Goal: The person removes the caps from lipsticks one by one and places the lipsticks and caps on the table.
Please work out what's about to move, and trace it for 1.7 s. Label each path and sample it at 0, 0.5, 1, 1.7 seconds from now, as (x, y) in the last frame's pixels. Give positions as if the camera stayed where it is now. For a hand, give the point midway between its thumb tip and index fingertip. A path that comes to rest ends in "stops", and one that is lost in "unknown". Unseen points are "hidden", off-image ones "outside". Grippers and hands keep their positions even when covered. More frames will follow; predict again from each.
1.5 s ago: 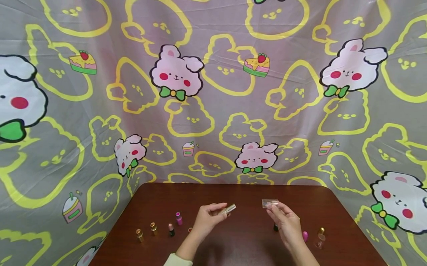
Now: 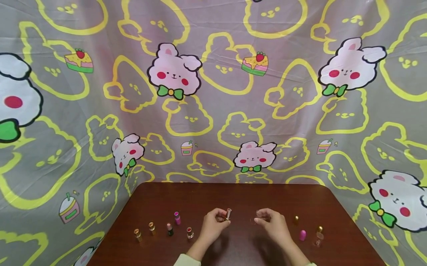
silver lipstick tube: (228, 215) (226, 219) (225, 223) (223, 225)
clear plastic lipstick cap: (254, 218) (251, 222) (248, 227) (247, 230)
left hand: (229, 220) (226, 224) (225, 226) (224, 227)
right hand: (256, 217) (249, 224) (246, 228) (246, 232)

